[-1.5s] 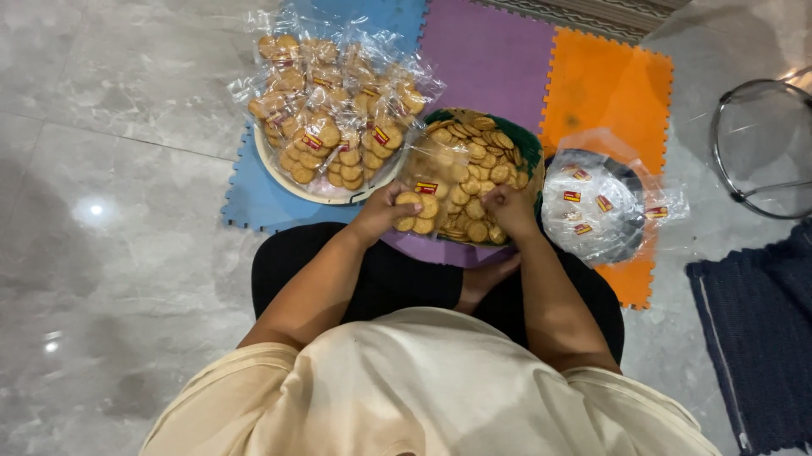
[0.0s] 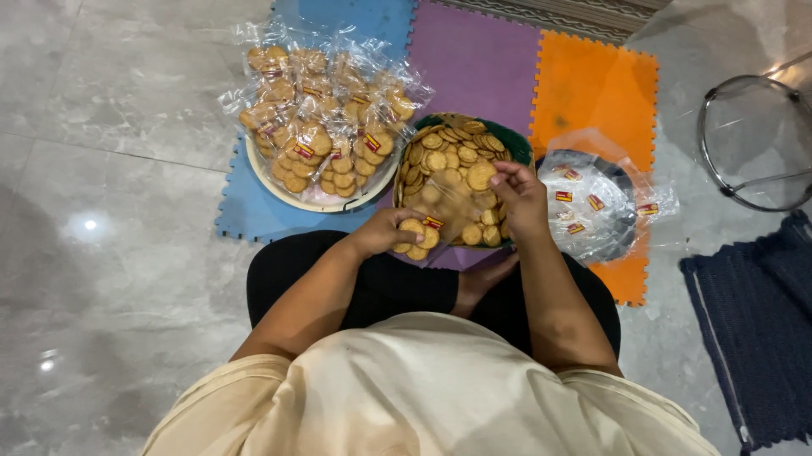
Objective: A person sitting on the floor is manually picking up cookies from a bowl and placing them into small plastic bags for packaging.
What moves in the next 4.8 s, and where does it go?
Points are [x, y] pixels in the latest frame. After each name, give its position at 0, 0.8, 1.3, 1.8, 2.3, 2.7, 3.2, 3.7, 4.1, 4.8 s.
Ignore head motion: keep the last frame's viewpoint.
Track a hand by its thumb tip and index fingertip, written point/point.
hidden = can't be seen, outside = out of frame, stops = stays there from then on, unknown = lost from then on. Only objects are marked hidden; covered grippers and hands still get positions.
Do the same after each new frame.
round golden cookie: [481, 176] [452, 199] [451, 210] [447, 218] hidden hidden hidden hidden hidden hidden
left hand: [423, 241]/[425, 220] [420, 242]/[427, 226] [422, 243]/[428, 226] [423, 243]/[429, 224] [426, 248]/[434, 227] [429, 247]/[430, 232] [427, 233]/[430, 208] [420, 227]/[421, 197] [421, 228]/[423, 201] [423, 239]/[429, 216]
right hand: [491, 178]/[498, 162] [463, 211]/[451, 208] [457, 229]/[451, 218] [460, 220]/[452, 201] [461, 228]/[452, 216] [455, 226]/[457, 226] [497, 181]/[501, 174] [510, 208]/[503, 204] [510, 208]/[508, 205] [491, 179]/[502, 167]

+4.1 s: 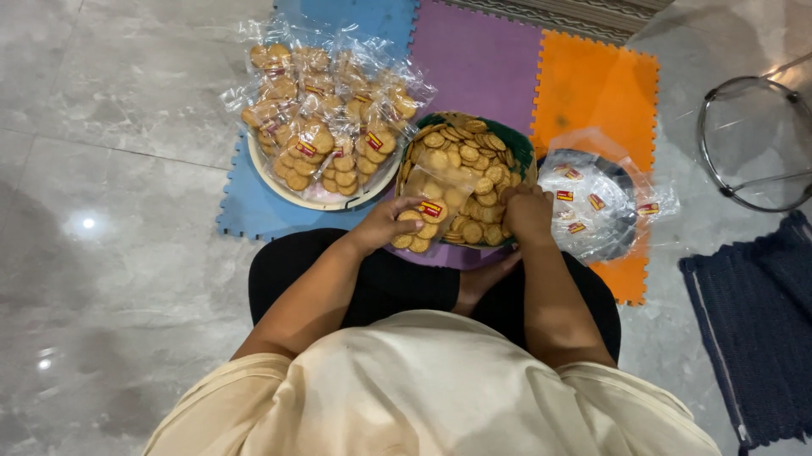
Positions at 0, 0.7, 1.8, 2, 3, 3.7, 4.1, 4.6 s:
clear plastic bag of cookies: [429, 209] [432, 221] [430, 230] [430, 233] [425, 230] [409, 196] [406, 195] [405, 189]
round golden cookie: hidden [485, 175] [434, 218] hidden hidden hidden hidden hidden
left hand: [421, 227]/[423, 200] [423, 238]/[430, 215] [425, 244]/[429, 225] [428, 245]/[431, 227] [425, 241]/[426, 223] [410, 200]/[407, 183] [409, 199]/[403, 181] [406, 194]/[401, 177]
right hand: [510, 207]/[508, 204] [491, 177]/[502, 166] [449, 222]/[447, 211] [444, 224]/[443, 209] [440, 197]/[441, 211] [472, 185]/[476, 177] [473, 187]/[475, 183] [462, 141]/[466, 134]

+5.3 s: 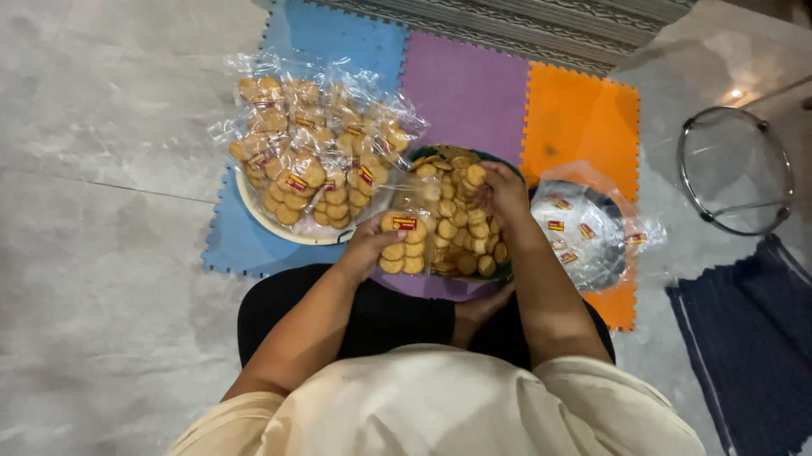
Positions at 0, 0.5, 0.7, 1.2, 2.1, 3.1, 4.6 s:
clear plastic bag of cookies: [406, 229] [417, 240] [423, 247] [426, 250] [425, 259] [419, 247] [424, 259]
round golden cookie: [475, 175] [471, 235] [471, 213] [466, 212] [444, 251] hidden hidden
left hand: [406, 237]/[403, 218] [416, 252]/[412, 234] [419, 260]/[418, 241] [420, 270]/[420, 247] [422, 269]/[425, 248] [418, 245]/[415, 234] [426, 257]/[423, 243]
right hand: [488, 175]/[483, 164] [463, 243]/[466, 234] [475, 213]/[486, 204] [470, 212]/[480, 198] [452, 253]/[444, 245] [453, 238]/[461, 228] [482, 204]/[483, 195]

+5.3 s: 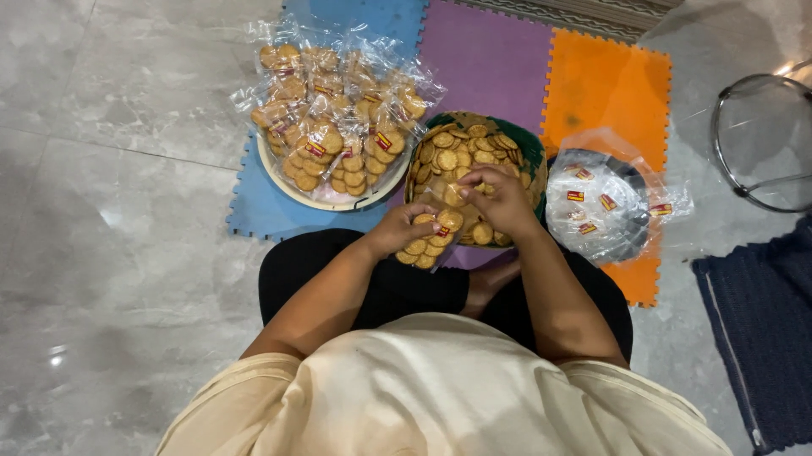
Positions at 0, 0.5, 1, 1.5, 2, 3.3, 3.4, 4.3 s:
clear plastic bag of cookies: [435, 227] [435, 229] [432, 233] [435, 241] [432, 241] [433, 243] [432, 244] [452, 239]
round golden cookie: [455, 194] [447, 199] [442, 202] [441, 204] [435, 205] hidden hidden hidden
left hand: [437, 229]/[436, 216] [438, 227]/[436, 214] [438, 234]/[437, 221] [436, 255]/[441, 228] [437, 250]/[440, 222] [448, 233]/[444, 221] [447, 228]/[443, 220] [437, 195]/[438, 203]
right hand: [462, 195]/[464, 184] [454, 209]/[457, 190] [453, 214]/[451, 206] [453, 211]/[451, 191] [446, 212]/[449, 193] [453, 216]/[443, 204] [452, 219]/[440, 205] [481, 201]/[476, 207]

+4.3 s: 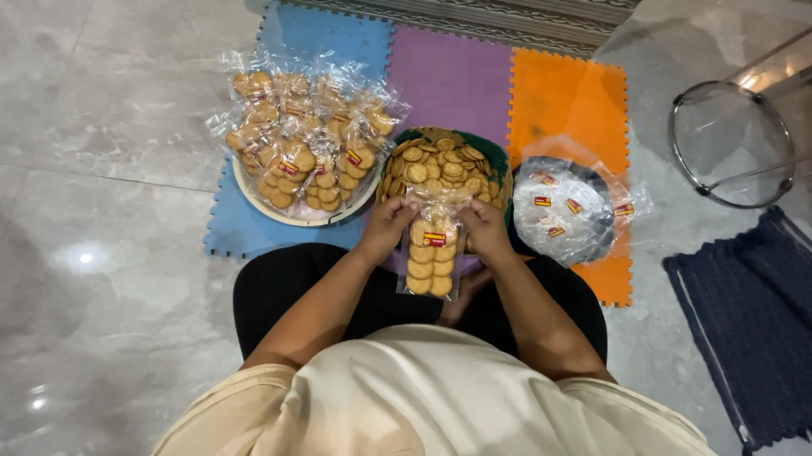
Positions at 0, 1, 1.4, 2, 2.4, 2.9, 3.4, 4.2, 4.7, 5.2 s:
clear plastic bag of cookies: [433, 246] [431, 250] [423, 244] [418, 247] [416, 244] [414, 245] [417, 245] [405, 211] [301, 172] [302, 179]
left hand: [416, 204]/[417, 211] [423, 219]/[425, 220] [407, 203]/[413, 214] [411, 213]/[414, 212] [408, 207]/[412, 213] [406, 211]/[409, 210] [408, 212]/[410, 216] [405, 236]/[401, 211] [312, 193]/[298, 172] [306, 201]/[296, 191]
right hand: [459, 208]/[454, 214] [425, 220]/[433, 213] [435, 204]/[432, 206] [423, 208]/[424, 207] [432, 204]/[427, 206] [425, 207]/[425, 208] [420, 210]/[428, 209] [461, 194]/[458, 190] [466, 196]/[462, 190] [487, 206]/[486, 200]

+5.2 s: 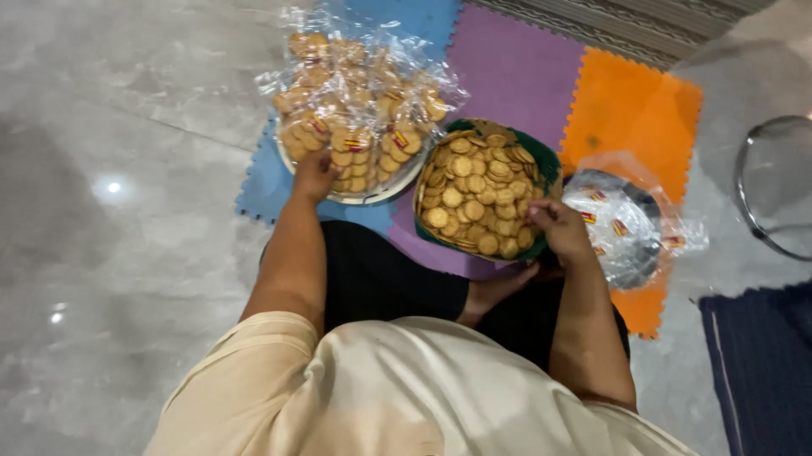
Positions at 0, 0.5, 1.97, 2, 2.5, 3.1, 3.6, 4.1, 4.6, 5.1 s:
clear plastic bag of cookies: [350, 149] [351, 150] [376, 154] stops
empty clear plastic bag with red label: [591, 222] [587, 223] [474, 256] [470, 258] [468, 253] [465, 250] [465, 250] [473, 262] [466, 259] [466, 259]
left hand: [344, 172]/[336, 161] [331, 164]/[317, 147] [469, 199]/[492, 225] [471, 198]/[497, 227] [447, 178]/[498, 197] [459, 189]/[478, 206] [456, 192]/[479, 207] [458, 203]/[487, 211] [455, 199]/[481, 210] [455, 207]/[479, 208]
right hand: [529, 209]/[529, 202] [593, 231]/[628, 224] [491, 223]/[476, 209] [483, 218]/[469, 202] [474, 217]/[488, 186] [478, 215]/[491, 193] [479, 218]/[491, 200] [473, 221]/[476, 197] [472, 224]/[476, 205] [469, 228]/[475, 205]

